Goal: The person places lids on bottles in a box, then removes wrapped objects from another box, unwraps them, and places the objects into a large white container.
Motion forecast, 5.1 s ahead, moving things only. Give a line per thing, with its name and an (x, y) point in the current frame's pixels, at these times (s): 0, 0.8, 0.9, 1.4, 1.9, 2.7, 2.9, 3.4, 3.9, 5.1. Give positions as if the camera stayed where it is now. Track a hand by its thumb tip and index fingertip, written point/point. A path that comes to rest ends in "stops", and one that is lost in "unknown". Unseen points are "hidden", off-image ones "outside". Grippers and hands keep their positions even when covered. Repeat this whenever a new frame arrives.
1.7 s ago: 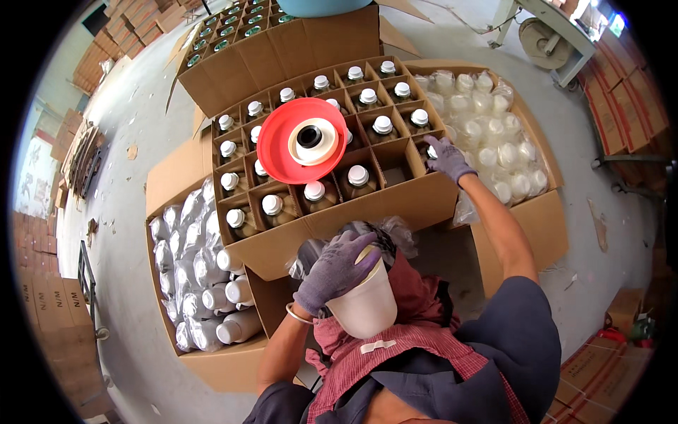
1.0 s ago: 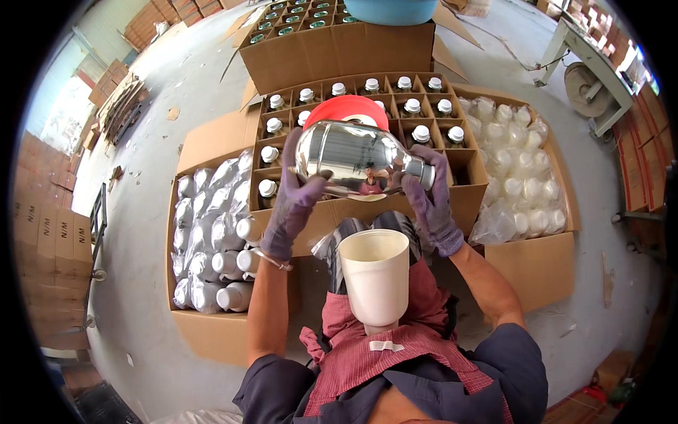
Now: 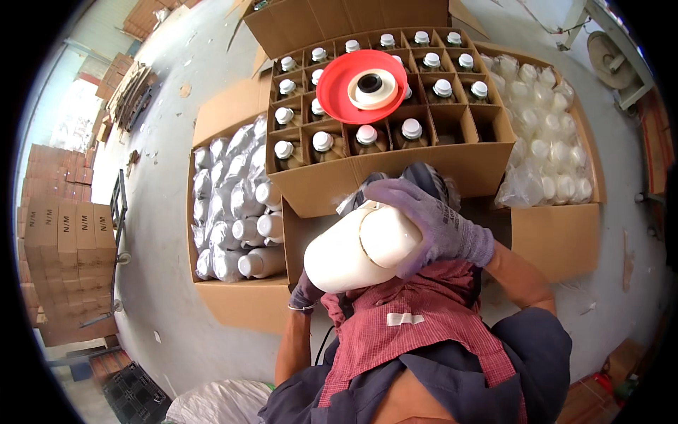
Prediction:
cream thermos shell with handle: (341, 258) (336, 231) (334, 228) (337, 226) (321, 229) (339, 222) (352, 209) (399, 235) (398, 233) (394, 241)
silver glass thermos liner: (356, 195) (367, 206) (362, 201) (357, 195) (366, 217) hidden hidden hidden (395, 215) hidden
cream cup lid: (390, 235) (408, 267) (408, 267) (408, 267) (408, 267) (405, 220) (412, 239) (402, 285) hidden (396, 284)
cream thermos base with black plug: (372, 88) (372, 88) (372, 88) (372, 88) (372, 88) (372, 88) (372, 88) (376, 89) (375, 90) (387, 194)
left hand: (341, 265)/(342, 240) (333, 233)/(342, 209) (325, 234)/(338, 212) (316, 237)/(327, 221) (302, 237)/(312, 220) (310, 224)/(320, 211) (330, 205)/(337, 191) (411, 212)/(400, 204) (384, 118)/(379, 89) (380, 217)/(390, 182)
right hand: (391, 266)/(376, 189) (364, 232)/(357, 175) (355, 232)/(345, 174) (340, 225)/(340, 164) (368, 256)/(366, 192) (424, 230)/(425, 187) (423, 257)/(427, 218) (384, 92)/(359, 84) (376, 119)/(371, 85) (427, 152)/(417, 158)

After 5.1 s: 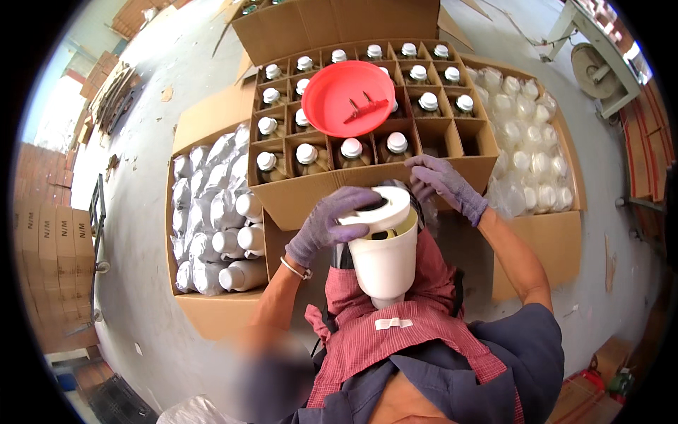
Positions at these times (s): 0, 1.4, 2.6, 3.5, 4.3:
cream thermos shell with handle: (383, 258) (426, 248) (393, 208) (318, 235) (320, 239)
cream cup lid: (388, 302) hidden hidden (303, 281) hidden
cream thermos base with black plug: (375, 210) (478, 254) (444, 200) (321, 198) (331, 224)
red two-pronged wrench: (366, 109) (366, 109) (366, 109) (363, 90) (358, 231)
left hand: (368, 232)/(378, 197) (412, 266)/(431, 240) (337, 192)/(348, 178) (293, 228)/(296, 216) (309, 219)/(317, 209)
right hand: (414, 166)/(403, 171) (473, 212)/(440, 219) (438, 170)/(420, 137) (360, 95)/(362, 99) (356, 214)/(352, 210)

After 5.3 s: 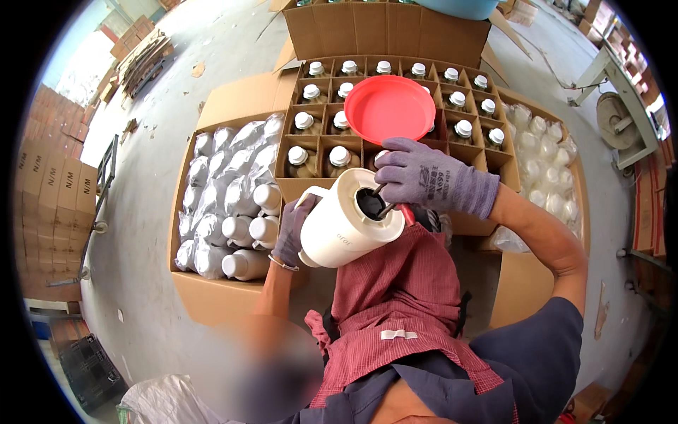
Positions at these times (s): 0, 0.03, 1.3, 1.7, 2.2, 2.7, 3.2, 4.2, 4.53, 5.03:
cream thermos shell with handle: (343, 224) (342, 223) (341, 202) (351, 206) (403, 280) (400, 290) stops
cream cup lid: hidden hidden hidden hidden (396, 213) (410, 240) stops
cream thermos base with black plug: (371, 205) (370, 204) (375, 193) (393, 203) hidden hidden hidden hidden hidden hidden
red two-pronged wrench: (403, 208) (404, 207) (420, 207) (416, 192) (429, 105) (402, 123) stops
clear plastic bag: (210, 261) (210, 261) (210, 261) (210, 261) (210, 261) (205, 264) (204, 259) (374, 123) (387, 160) (425, 266)
left hand: (317, 197)/(327, 203) (316, 197)/(326, 204) (298, 178)/(314, 180) (304, 172)/(319, 178) (414, 268)/(423, 256) (214, 269)/(214, 273) (221, 242)/(220, 237) (365, 149)/(356, 129) (336, 181)/(347, 171) (362, 331)/(373, 314)
right hand: (400, 196)/(393, 194) (401, 196)/(394, 193) (419, 203)/(409, 193) (407, 211)/(409, 200) (431, 112)/(427, 101) (434, 135)/(425, 119) (378, 180)/(362, 163) (423, 95)/(408, 82) (436, 185)/(436, 170) (433, 306)/(432, 299)

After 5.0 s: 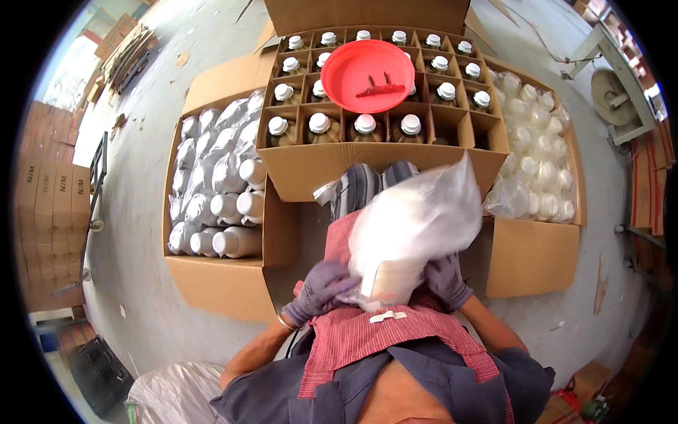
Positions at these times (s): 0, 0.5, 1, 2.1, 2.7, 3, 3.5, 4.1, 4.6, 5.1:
cream thermos shell with handle: (389, 265) (371, 256) (266, 226) (250, 244) stops
cream cup lid: (408, 220) (361, 203) (231, 250) (248, 243) stops
clear plastic bag: (413, 231) (363, 234) (263, 229) (249, 243) stops
grey cup lid: (224, 243) (224, 243) hidden hidden (271, 146) (372, 76) (354, 73) stops
grey thermos shell with handle: (245, 243) (245, 243) hidden (231, 243) (225, 241) (242, 236) (239, 238) (216, 203) (361, 243) (381, 255)
grey thermos base with black plug: hidden hidden hidden hidden hidden hidden hidden (233, 166) (374, 198) (387, 221)
left hand: (349, 301)/(360, 283) (337, 253)/(331, 241) (268, 270)/(280, 263) (230, 236)/(222, 229) (236, 219)/(231, 215) (243, 238)/(232, 229) (219, 234)/(210, 235) (188, 245)/(191, 235) (341, 172)/(362, 165) (358, 207)/(379, 197)
right hand: (424, 275)/(422, 267) (421, 296)/(418, 292) (306, 220)/(300, 212) (342, 207)/(339, 198) (299, 159)/(295, 132) (377, 93)/(380, 82) (390, 163)/(388, 140) (341, 180)/(342, 142) (397, 220)/(393, 202) (408, 244)/(396, 212)

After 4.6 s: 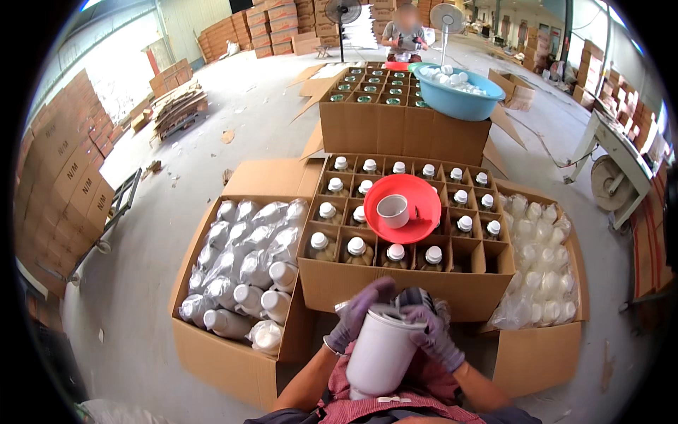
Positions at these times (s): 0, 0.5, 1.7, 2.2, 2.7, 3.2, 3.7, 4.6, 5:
grey thermos shell with handle: (381, 352) (399, 362) (401, 355) (401, 355) (401, 355) (395, 349) (406, 351) (406, 351) (363, 353)
grey thermos base with black plug: (396, 316) (406, 334) (408, 329) (385, 272) (419, 273) (415, 201) stops
silver glass thermos liner: (432, 261) (432, 261) (432, 261) (432, 261) (432, 261) (432, 261) (438, 242) (400, 287) (410, 359)
left hand: (371, 292)/(387, 288) (383, 322)/(400, 315) (359, 325)/(370, 302) (372, 287)/(390, 262) (414, 318)/(422, 282) (409, 318)/(416, 299) (413, 284)/(413, 267) (392, 286)/(384, 242) (314, 332)/(333, 327)
right hand: (416, 333)/(412, 319) (423, 353)/(414, 327) (445, 328)/(440, 299) (406, 269)/(411, 235) (426, 257)/(413, 250) (428, 214)/(433, 205) (437, 242)/(442, 221) (438, 332)/(450, 301) (402, 375)/(418, 335)

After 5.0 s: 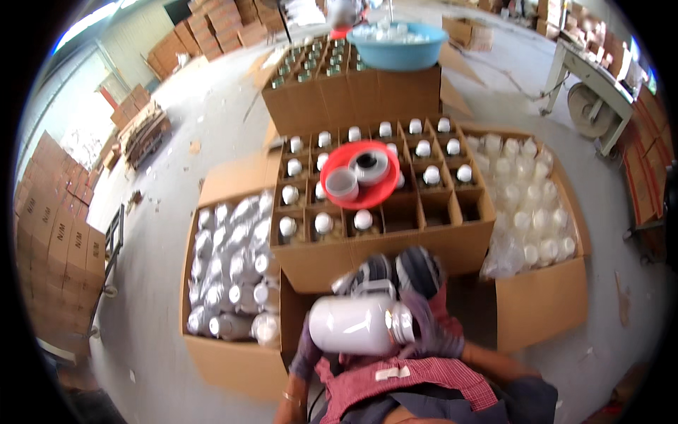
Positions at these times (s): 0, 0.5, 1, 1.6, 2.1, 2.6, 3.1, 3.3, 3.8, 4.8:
grey thermos shell with handle: (355, 325) (353, 296) (350, 275) (395, 314) (390, 313) (390, 313) (390, 313) (393, 322) (392, 324) (435, 338)
grey thermos base with black plug: (369, 165) (369, 165) (369, 165) (383, 164) (357, 180) (364, 210) (381, 247) (390, 288) (386, 292) (474, 329)
silver glass thermos liner: (403, 324) (368, 273) hidden hidden (388, 301) (388, 301) (388, 301) hidden hidden hidden
left hand: (309, 312)/(327, 304) (324, 302)/(335, 292) (334, 265)/(337, 259) (408, 301)/(403, 293) (355, 192)/(367, 177) (347, 207)/(366, 193) (380, 272)/(385, 240) (382, 314)/(392, 286) (384, 315)/(388, 284) (406, 320)/(414, 320)
right hand: (395, 343)/(402, 300) (360, 308)/(353, 236) (397, 320)/(412, 274) (379, 168)/(364, 163) (376, 190)/(375, 166) (392, 220)/(382, 191) (419, 231)/(406, 231) (410, 252)/(402, 249) (378, 273)/(379, 273) (457, 325)/(458, 303)

